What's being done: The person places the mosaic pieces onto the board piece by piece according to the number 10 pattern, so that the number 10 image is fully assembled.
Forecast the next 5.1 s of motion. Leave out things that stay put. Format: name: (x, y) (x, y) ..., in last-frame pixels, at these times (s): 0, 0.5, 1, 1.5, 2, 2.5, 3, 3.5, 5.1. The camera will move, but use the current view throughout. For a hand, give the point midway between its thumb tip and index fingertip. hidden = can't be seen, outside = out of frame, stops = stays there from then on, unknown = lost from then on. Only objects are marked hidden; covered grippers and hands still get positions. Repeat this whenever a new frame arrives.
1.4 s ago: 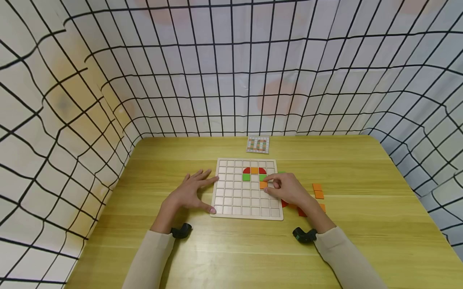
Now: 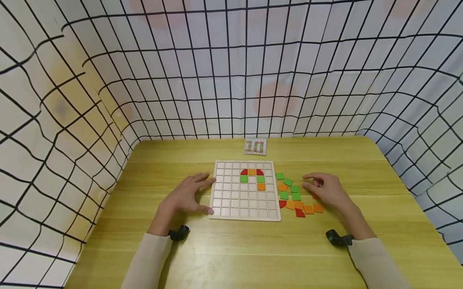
orange square tile: hidden (316, 186) (318, 184) (317, 183) (307, 178) (281, 177) (257, 183) (247, 185) (244, 186)
right hand: (305, 181) (316, 182) (321, 184) (320, 184) (309, 179) (283, 179) (260, 184) (249, 186) (283, 182)

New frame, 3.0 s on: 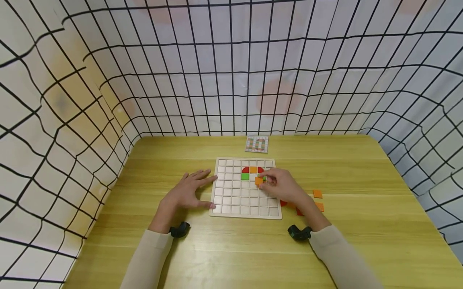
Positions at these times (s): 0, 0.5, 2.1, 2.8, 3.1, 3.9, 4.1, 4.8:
orange square tile: (259, 181) (248, 183) stops
green square tile: (296, 187) (296, 187) hidden (299, 186) (301, 185) (300, 182) (295, 181) (272, 186)
right hand: (261, 182) (251, 184) (285, 180) (304, 183) (307, 184) (304, 184) (300, 183) (276, 187)

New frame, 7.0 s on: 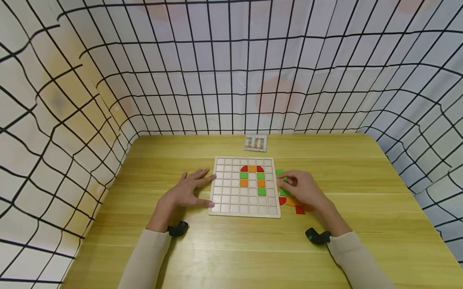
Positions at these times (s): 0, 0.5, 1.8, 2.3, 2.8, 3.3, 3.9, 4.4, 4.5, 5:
green square tile: (296, 193) (296, 193) (301, 189) (295, 184) (276, 185) (258, 187) (245, 191) stops
right hand: (280, 183) (294, 184) (304, 190) (298, 186) (280, 186) (261, 188) (249, 191) (248, 191) (249, 190) (267, 187)

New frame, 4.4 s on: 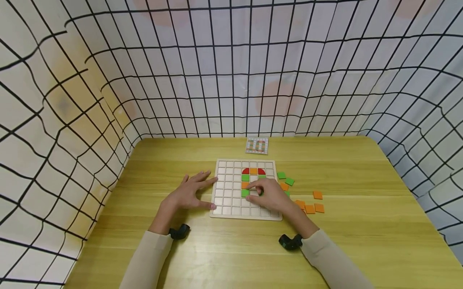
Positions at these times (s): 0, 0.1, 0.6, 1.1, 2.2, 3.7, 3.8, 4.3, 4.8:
red quarter-circle tile: (301, 213) (301, 213) (301, 213) (301, 213) (299, 214) (283, 201) (278, 200) (265, 201) (264, 202)
right hand: (249, 193) (250, 192) (268, 189) (289, 194) (301, 212) (284, 204) (280, 203) (267, 203) (266, 203)

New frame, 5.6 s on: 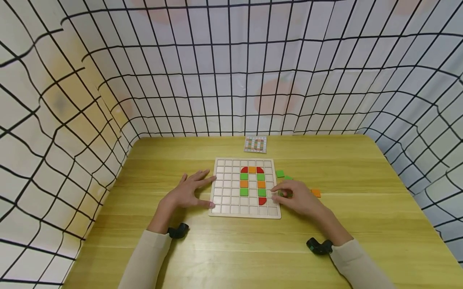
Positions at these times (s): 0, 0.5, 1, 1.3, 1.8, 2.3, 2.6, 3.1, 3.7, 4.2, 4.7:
orange square tile: (316, 193) (316, 193) (316, 193) (318, 192) (319, 192) (315, 188) (307, 186) (284, 191) (260, 197) (254, 200) (253, 200)
right hand: (274, 195) (295, 191) (314, 188) (319, 190) (321, 192) (317, 189) (309, 188) (286, 192) (263, 199) stops

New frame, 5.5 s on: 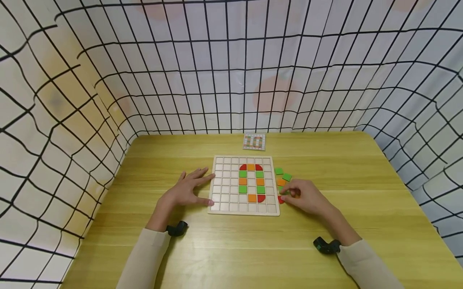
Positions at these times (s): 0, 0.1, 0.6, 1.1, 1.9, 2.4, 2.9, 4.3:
red quarter-circle tile: (281, 199) (282, 199) (283, 200) (283, 200) (283, 201) (283, 201) (284, 205) (260, 194)
right hand: (283, 196) (284, 197) (287, 201) (291, 203) (288, 203) (290, 205) (289, 205) (263, 197)

